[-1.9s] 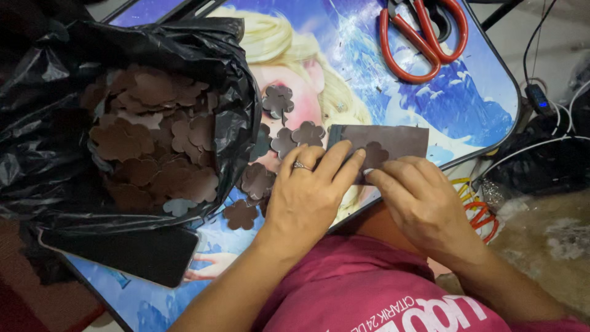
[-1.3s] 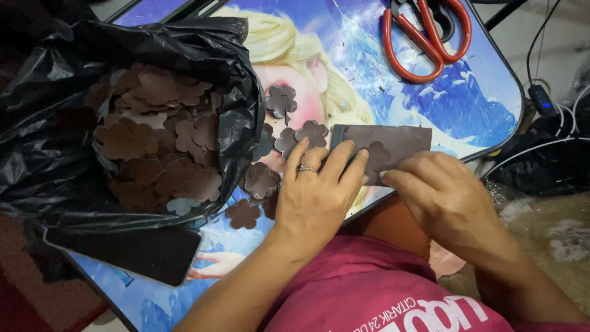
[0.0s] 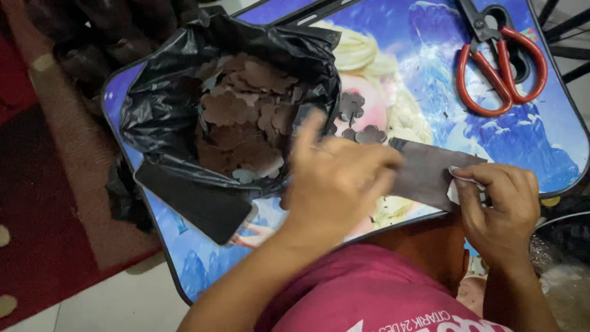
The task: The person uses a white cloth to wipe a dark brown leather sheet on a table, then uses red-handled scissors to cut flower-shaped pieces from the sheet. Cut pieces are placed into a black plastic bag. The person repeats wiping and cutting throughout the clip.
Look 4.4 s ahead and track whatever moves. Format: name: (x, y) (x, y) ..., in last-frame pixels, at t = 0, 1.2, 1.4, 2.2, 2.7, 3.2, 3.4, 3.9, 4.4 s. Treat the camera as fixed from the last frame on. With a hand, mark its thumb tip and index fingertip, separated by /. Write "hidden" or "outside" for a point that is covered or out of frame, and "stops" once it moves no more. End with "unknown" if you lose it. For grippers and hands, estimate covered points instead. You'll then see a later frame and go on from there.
white cloth: (458, 187) (434, 186) (435, 185) (393, 165) (397, 168) hidden hidden hidden (398, 176)
brown leather flower piece: hidden (323, 176) (323, 170) (389, 171) (386, 173) (385, 175) (389, 173) (384, 173) (393, 172)
left hand: (390, 172)/(394, 164) (319, 169)/(312, 160) (325, 173)/(322, 161) (380, 206)/(388, 178) (383, 214)/(386, 186) (382, 222)/(382, 197) (386, 222)/(387, 193) (380, 224)/(379, 198) (383, 215)/(389, 178)
right hand: (459, 174)/(463, 174) (437, 178)/(437, 171) (439, 176)/(439, 169) (403, 176)/(400, 160) (410, 181)/(404, 165) (400, 167)/(393, 151) (405, 166)/(401, 153) (391, 171)/(390, 153) (412, 191)/(407, 175)

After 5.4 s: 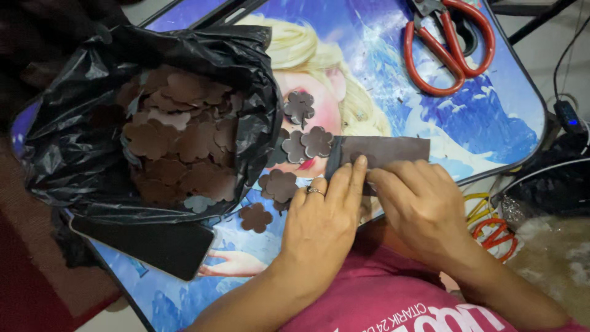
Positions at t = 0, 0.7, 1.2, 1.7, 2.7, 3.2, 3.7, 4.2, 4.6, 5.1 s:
white cloth: hidden (418, 180) (384, 199) (395, 202) (372, 175) (377, 175) (380, 160) (385, 167) (371, 185) (433, 176)
brown leather flower piece: (364, 168) (358, 166) (366, 168) (371, 172) (371, 168) (374, 169) (372, 168) (375, 170) (372, 169) (374, 175)
left hand: (349, 203)/(357, 156) (353, 183)/(360, 159) (359, 175)/(364, 159) (373, 179)/(369, 168) (357, 177)/(361, 164) (362, 173)/(363, 164) (361, 174)/(360, 164) (362, 175)/(362, 164) (359, 170)/(361, 160) (369, 177)/(375, 167)
right hand: (380, 189)/(372, 173) (412, 178)/(412, 164) (387, 203)/(383, 194) (395, 207)/(393, 199) (388, 193)/(379, 175) (390, 192)/(381, 175) (395, 178)/(387, 161) (396, 181)/(388, 166) (381, 199)/(375, 185) (431, 164)/(432, 162)

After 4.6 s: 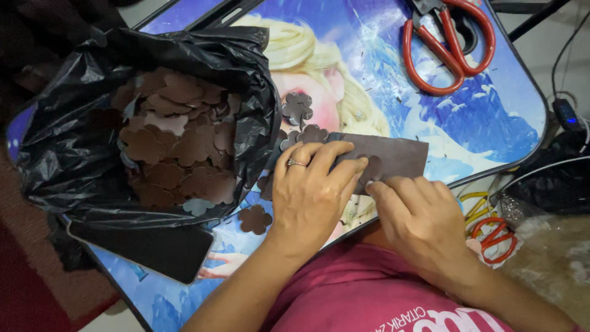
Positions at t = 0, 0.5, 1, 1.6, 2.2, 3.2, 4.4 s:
white cloth: (370, 185) (432, 175) (438, 173) (517, 161) (497, 170) (518, 182) (532, 167)
brown leather flower piece: hidden hidden (302, 213) (287, 212) (296, 190) (327, 173) (357, 162)
left hand: (358, 170)/(359, 160) (367, 177)/(373, 167) (284, 197)/(282, 182) (280, 209)/(272, 190) (279, 183)/(279, 169) (312, 181)/(304, 143) (353, 190)/(353, 171)
right hand: (380, 199)/(373, 185) (430, 163)/(431, 160) (442, 162)/(444, 161) (515, 166)/(519, 162) (499, 166)/(499, 162) (561, 164)/(553, 167) (520, 170)/(530, 163)

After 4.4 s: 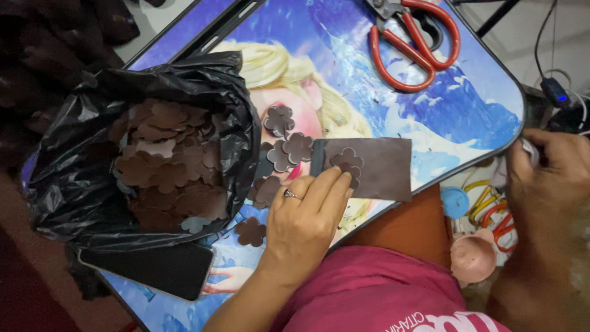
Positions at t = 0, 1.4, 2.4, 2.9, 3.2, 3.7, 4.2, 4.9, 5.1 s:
white cloth: (529, 150) (370, 158) (353, 149) (362, 170) (382, 187) (365, 188) (410, 193) (413, 186) (412, 183)
brown leather flower piece: (347, 165) (349, 164) (343, 167) (349, 162) (352, 166) (352, 163) (352, 162) (367, 172) (366, 171)
left hand: (347, 193)/(344, 174) (341, 190)/(346, 171) (342, 192)/(347, 174) (353, 187)/(342, 182) (353, 182)/(342, 187) (346, 179)/(344, 173) (350, 179)/(352, 148) (375, 168)/(358, 159) (356, 174)/(340, 143)
right hand: (517, 155)/(526, 147) (367, 153)/(364, 142) (358, 156)/(353, 144) (368, 179)/(364, 166) (388, 195)/(381, 181) (367, 197)/(360, 184) (406, 186)/(402, 181) (413, 176)/(411, 168) (412, 177)/(408, 164)

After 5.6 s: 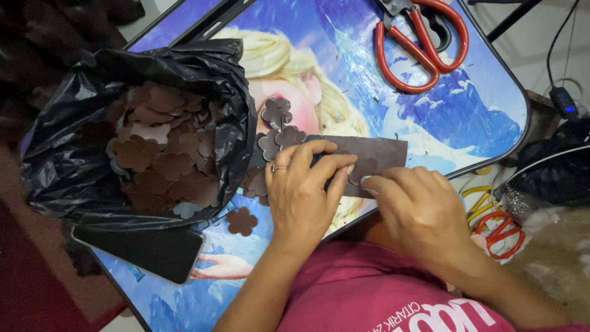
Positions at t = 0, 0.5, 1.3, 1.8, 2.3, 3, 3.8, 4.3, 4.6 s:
white cloth: (368, 184) (383, 185) (390, 172) (370, 179) (378, 180) (375, 164) (362, 174) (384, 158) (381, 167)
brown leather flower piece: (363, 170) (364, 169) (348, 165) (350, 165) (353, 166) (345, 171) (350, 170) (354, 162) (355, 165)
left hand: (348, 170)/(349, 160) (352, 171)/(356, 147) (340, 178)/(327, 158) (339, 169)/(338, 144) (340, 167)/(344, 149) (308, 171)/(304, 151) (339, 167)/(339, 155) stops
right hand: (381, 196)/(371, 182) (388, 195)/(382, 182) (393, 180)/(389, 162) (383, 190)/(370, 173) (384, 188)/(377, 172) (374, 167)/(366, 151) (368, 178)/(358, 163) (363, 192)/(350, 175) (368, 185)/(361, 173)

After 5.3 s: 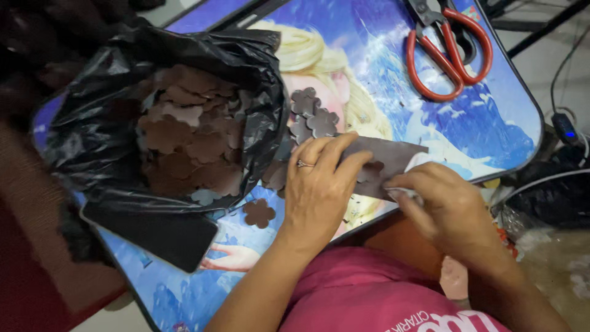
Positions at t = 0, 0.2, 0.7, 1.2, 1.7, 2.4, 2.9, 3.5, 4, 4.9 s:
white cloth: (410, 180) (414, 179) (415, 176) (415, 177) (411, 177) (408, 180) (368, 175) (365, 161) (377, 162) (391, 183)
brown leather flower piece: hidden hidden (283, 180) (294, 180) (292, 177) (361, 169) (357, 169) (357, 170) (361, 169) (364, 168)
left hand: (355, 170)/(365, 154) (359, 165)/(366, 158) (267, 164)/(260, 147) (291, 179)/(283, 177) (296, 181)/(293, 170) (353, 171)/(351, 151) (346, 175)/(344, 164) (350, 172)/(345, 166) (352, 171)/(346, 167) (352, 173)/(355, 154)
right hand: (400, 193)/(395, 180) (407, 171)/(404, 160) (406, 166)/(407, 162) (404, 169)/(406, 161) (401, 170)/(404, 160) (400, 173)/(401, 160) (366, 175)/(363, 160) (365, 167)/(361, 153) (379, 158)/(377, 145) (382, 184)/(383, 172)

